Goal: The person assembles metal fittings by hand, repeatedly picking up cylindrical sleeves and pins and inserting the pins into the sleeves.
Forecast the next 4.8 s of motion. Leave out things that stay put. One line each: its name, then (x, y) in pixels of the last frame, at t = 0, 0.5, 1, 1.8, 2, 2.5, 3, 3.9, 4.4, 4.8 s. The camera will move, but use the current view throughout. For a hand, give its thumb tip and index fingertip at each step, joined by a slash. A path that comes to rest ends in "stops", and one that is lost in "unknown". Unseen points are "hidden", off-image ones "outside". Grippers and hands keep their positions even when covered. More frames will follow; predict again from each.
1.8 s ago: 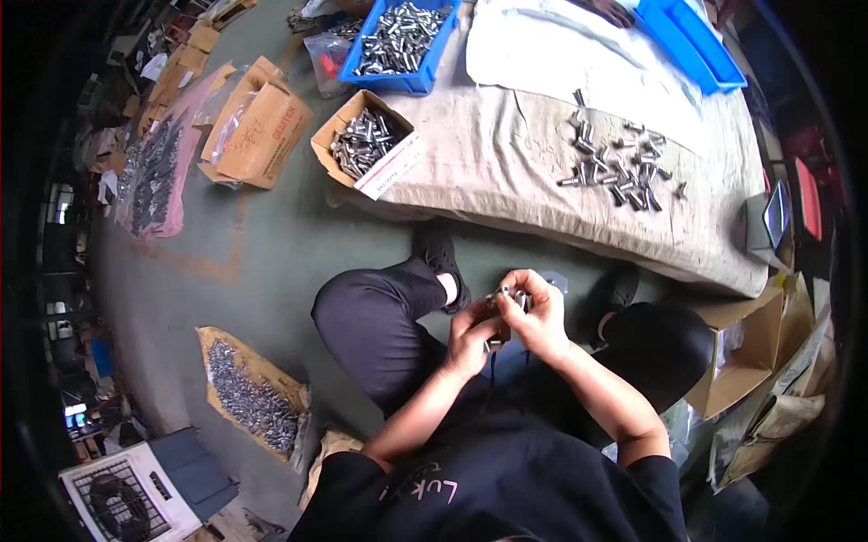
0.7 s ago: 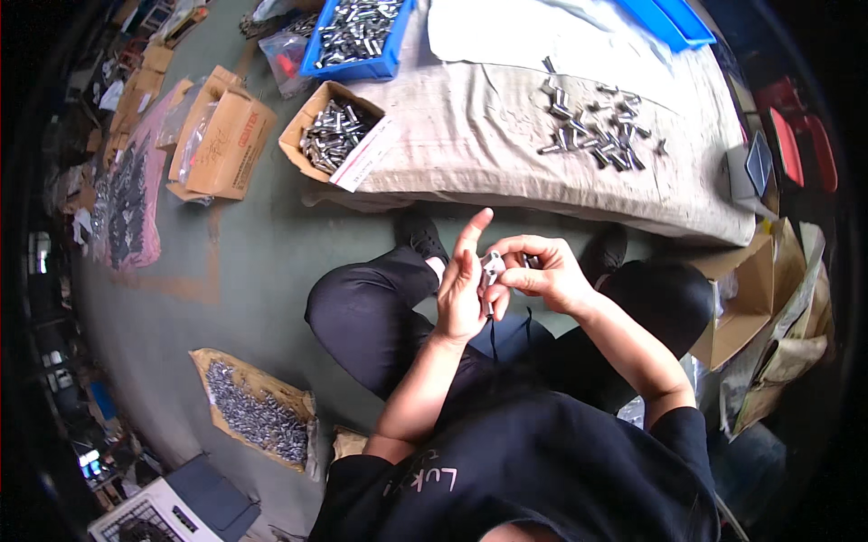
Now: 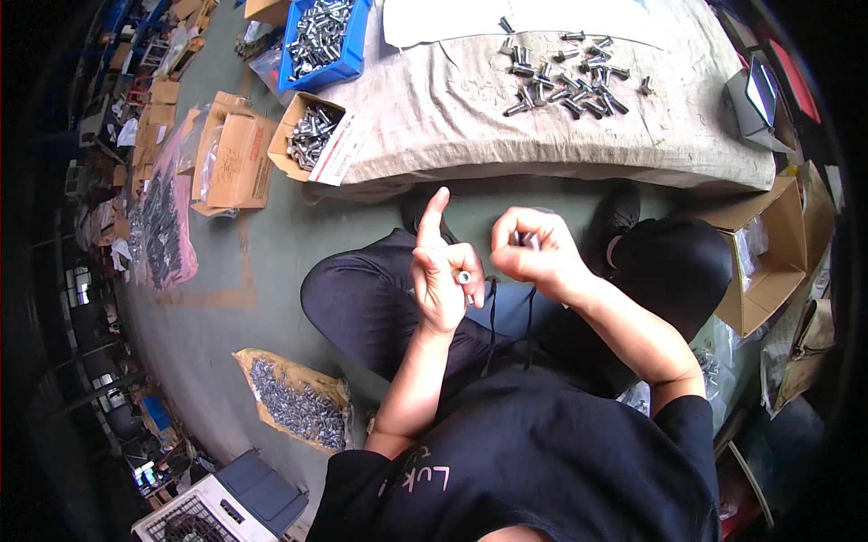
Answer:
handful of metal sleeve fittings: (465, 280) (451, 267) (468, 263) (479, 252) (472, 275) (444, 280) (434, 272) (440, 293) (445, 279) (425, 280)
left hand: (415, 256)/(440, 196) (424, 224)/(435, 206) (435, 228)/(445, 210) (456, 234)/(485, 231) (460, 241)/(476, 248) (440, 235)/(462, 233) (454, 255)/(451, 238) (438, 256)/(444, 233) (418, 243)/(443, 237) (408, 247)/(434, 253)
right hand: (496, 261)/(503, 254) (484, 254)/(493, 246) (470, 274)/(463, 251) (471, 259)/(472, 240) (489, 210)/(483, 211) (518, 188)/(509, 180) (480, 249)/(471, 234) (487, 237)/(480, 231) (451, 283)/(456, 267) (469, 260)/(465, 240)

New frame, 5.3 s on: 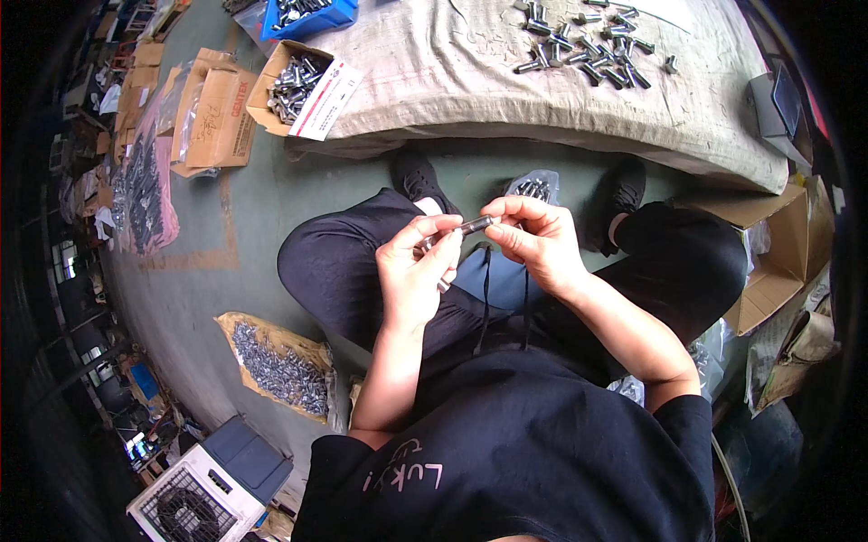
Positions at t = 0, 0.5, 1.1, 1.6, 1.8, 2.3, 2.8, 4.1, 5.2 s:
handful of metal sleeve fittings: (430, 247) (436, 245) (445, 253) (462, 230) (465, 229) (469, 228) (515, 243) (468, 233) (518, 254)
left hand: (452, 232)/(452, 214) (463, 237)/(454, 211) (410, 212)/(442, 200) (426, 217)/(451, 214) (439, 226)/(448, 214) (450, 229)/(451, 214) (419, 213)/(435, 195) (459, 239)/(456, 225) (456, 237)/(456, 220)
right hand: (490, 231)/(485, 211) (491, 229)/(484, 211) (470, 259)/(473, 252) (480, 241)/(473, 226) (480, 237)/(473, 220) (483, 234)/(475, 217) (509, 214)/(502, 217) (482, 235)/(470, 228) (495, 218)/(494, 229)

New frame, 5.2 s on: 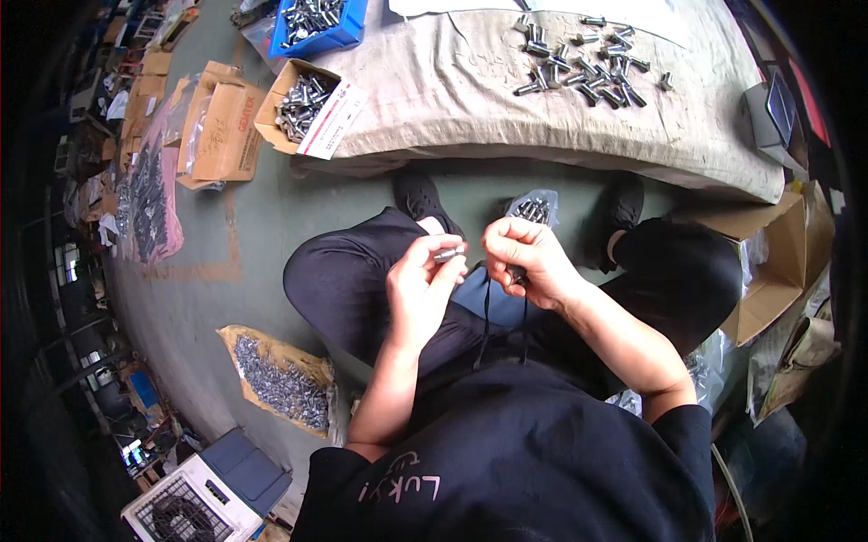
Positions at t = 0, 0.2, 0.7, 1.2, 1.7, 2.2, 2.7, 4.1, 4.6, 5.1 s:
handful of metal sleeve fittings: (517, 272) (513, 251) (478, 246) (530, 233) (530, 230) hidden hidden hidden hidden hidden
small clear plastic bag of fittings: (532, 210) (532, 210) (532, 210) (532, 210) (528, 209) (529, 216) (551, 210) stops
left hand: (458, 256)/(457, 240) (461, 257)/(457, 243) (465, 256)/(459, 237) (495, 259)/(493, 228) (516, 225)/(505, 207) (510, 214)/(507, 206) (521, 44)/(518, 35) (575, 24)/(577, 16) (628, 72)/(627, 56) (601, 92)/(608, 72)
right hand: (494, 238)/(494, 248) (482, 261)/(478, 244) (490, 252)/(483, 237) (540, 209)/(526, 215) (521, 211)/(521, 214) (545, 216)/(542, 210) (572, 207)/(572, 193) (543, 203)/(542, 193) (535, 207)/(536, 196) (530, 211)/(530, 199)

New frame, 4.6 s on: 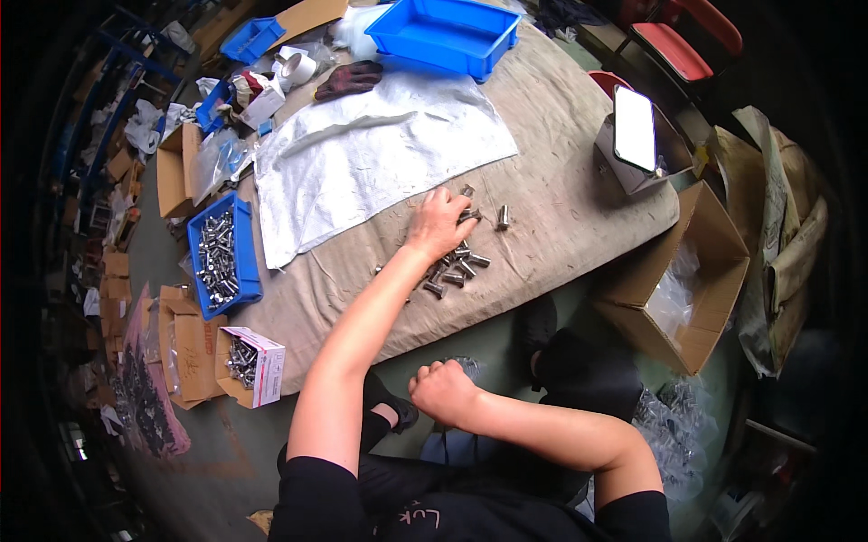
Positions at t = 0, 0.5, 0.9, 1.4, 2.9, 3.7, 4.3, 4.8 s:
handful of metal sleeve fittings: hidden (447, 258) (443, 258) (443, 250) (387, 243) (339, 315) (335, 430) (345, 437)
left hand: (472, 222)/(466, 205) (450, 268)/(449, 245) (452, 276)/(449, 251) (453, 271)/(446, 252) (371, 220)/(385, 216) (315, 294)/(321, 294) (306, 414)/(314, 412) (314, 424)/(324, 422)
right hand: (432, 396)/(430, 386) (430, 400)/(428, 390) (430, 400)/(429, 393) (434, 406)/(427, 393) (430, 401)/(429, 394) (382, 348)/(384, 342) (358, 432)/(349, 426) (356, 430)/(367, 426)

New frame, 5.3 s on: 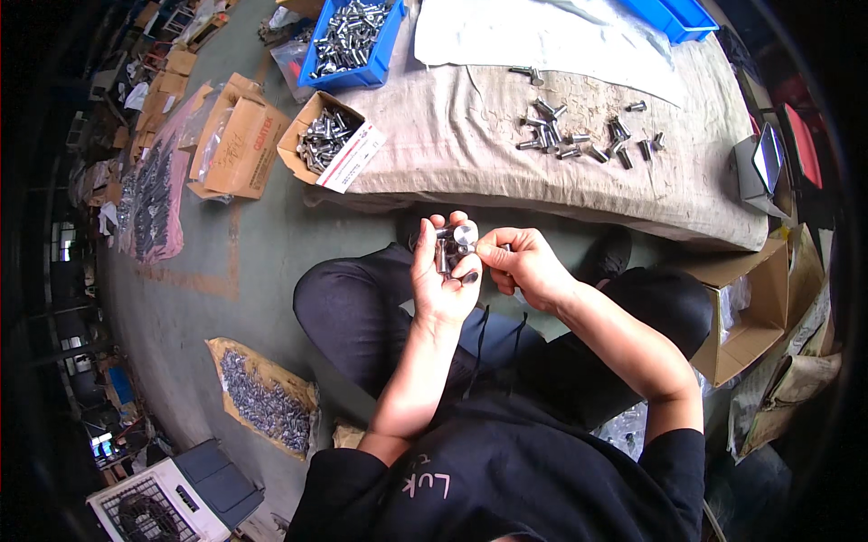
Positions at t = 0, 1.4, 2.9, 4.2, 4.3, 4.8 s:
handful of metal sleeve fittings: (454, 249) (468, 265) (458, 262) (483, 283) (486, 284) (511, 264)
left hand: (418, 222)/(436, 220) (436, 235)/(458, 228) (426, 229)/(446, 224) (473, 247)/(500, 275) (479, 251)/(502, 282) (484, 282)/(491, 271)
right hand: (479, 246)/(477, 257) (499, 230)/(495, 256) (481, 256)/(476, 239) (489, 262)/(482, 257) (489, 259)/(486, 265) (501, 240)/(501, 253)

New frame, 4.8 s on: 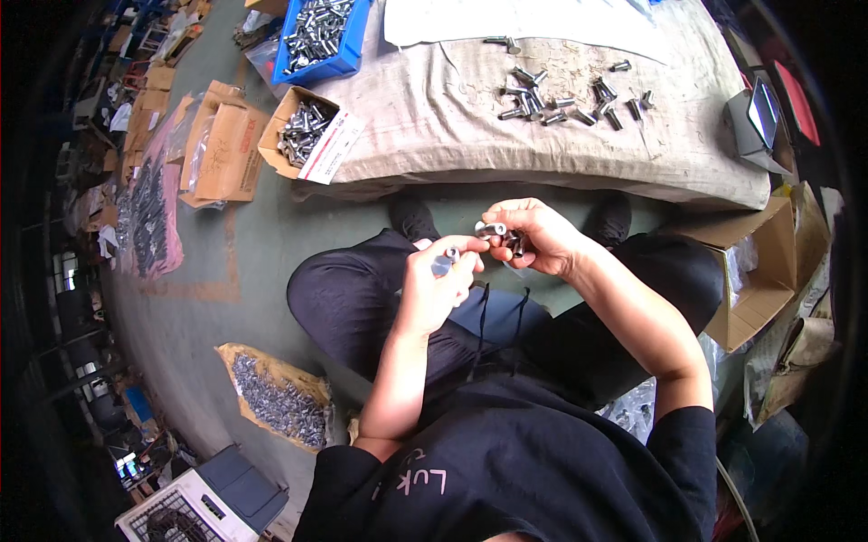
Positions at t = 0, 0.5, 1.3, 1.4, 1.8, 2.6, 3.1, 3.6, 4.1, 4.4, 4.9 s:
handful of metal sleeve fittings: (502, 237) (495, 231) (509, 242) (509, 236) (477, 253) (520, 207) (514, 238) (513, 246) (499, 198) (492, 196) (565, 127)
metal sleeve fitting: hidden hidden (437, 286) (437, 285) (464, 286) (468, 267) (450, 259) (450, 238) (447, 197) (461, 193) (457, 153)
left hand: (475, 258)/(482, 246) (453, 250)/(455, 216) (393, 218)/(457, 199) (398, 216)/(458, 200) (427, 219)/(477, 211) (451, 239)/(460, 231) (446, 238)/(448, 208) (440, 225)/(446, 207) (466, 201)/(434, 134) (464, 203)/(455, 131) (475, 129)/(486, 125)
right hand: (489, 213)/(491, 227) (472, 252)/(468, 238) (491, 212)/(486, 212) (481, 235)/(481, 233) (460, 260)/(452, 241) (518, 173)/(501, 179) (490, 211)/(484, 213) (488, 223)/(483, 224) (473, 214)/(470, 198) (465, 209)/(467, 194) (572, 99)/(556, 106)

